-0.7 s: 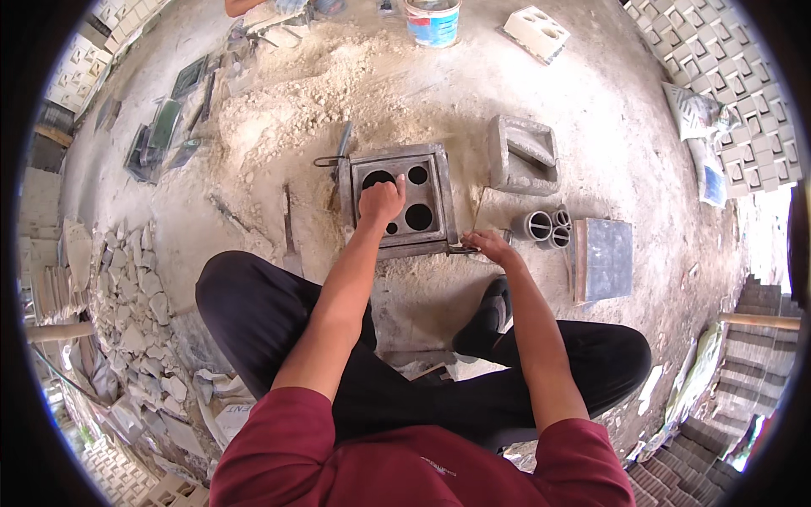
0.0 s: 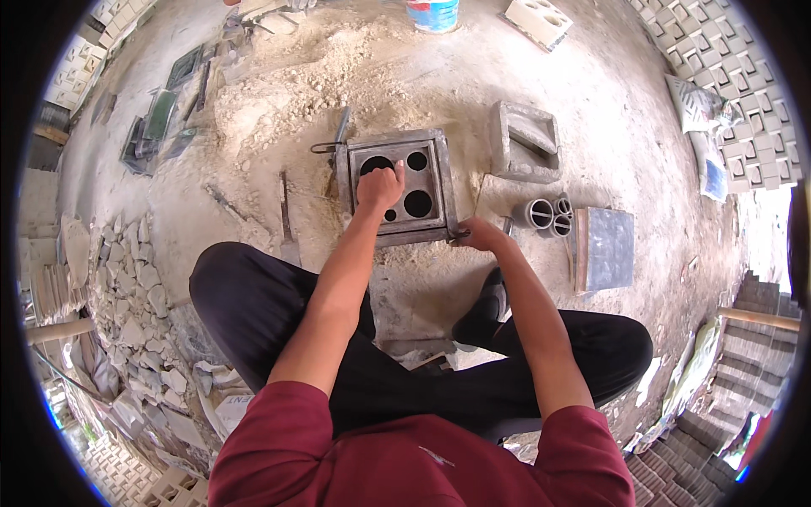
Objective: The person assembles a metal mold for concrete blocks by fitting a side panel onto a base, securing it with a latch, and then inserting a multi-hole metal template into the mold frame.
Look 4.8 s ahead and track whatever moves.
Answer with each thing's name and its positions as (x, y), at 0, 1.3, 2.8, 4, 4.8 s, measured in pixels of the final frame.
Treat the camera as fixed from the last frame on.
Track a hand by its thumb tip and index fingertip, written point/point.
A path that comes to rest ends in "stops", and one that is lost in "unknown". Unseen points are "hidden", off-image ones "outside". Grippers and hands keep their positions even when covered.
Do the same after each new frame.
left hand: (399, 163)/(386, 187) (398, 163)/(385, 187) (362, 176)/(340, 179) (361, 178)/(340, 182) (344, 177)/(346, 186)
right hand: (453, 244)/(455, 230) (453, 244)/(457, 232) (391, 190)/(407, 202) (393, 195)/(405, 212) (383, 185)/(408, 176)

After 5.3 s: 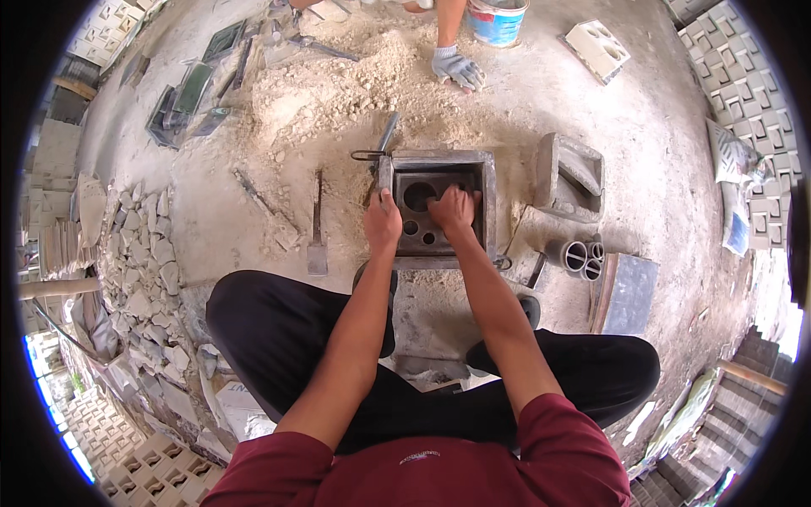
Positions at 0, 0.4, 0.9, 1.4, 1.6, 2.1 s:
metal template with round holes: (435, 210) (435, 209) (438, 201) (451, 195) (455, 187) (561, 193)
left hand: (385, 189)/(383, 198) (384, 188)/(384, 195) (364, 190)/(380, 189) (377, 189)/(385, 192) (368, 191)/(379, 196) (397, 190)/(377, 182)
right hand: (429, 202)/(444, 199) (435, 194)/(454, 187) (439, 194)/(456, 192) (447, 193)/(471, 183) (454, 184)/(479, 171) (562, 175)/(580, 177)

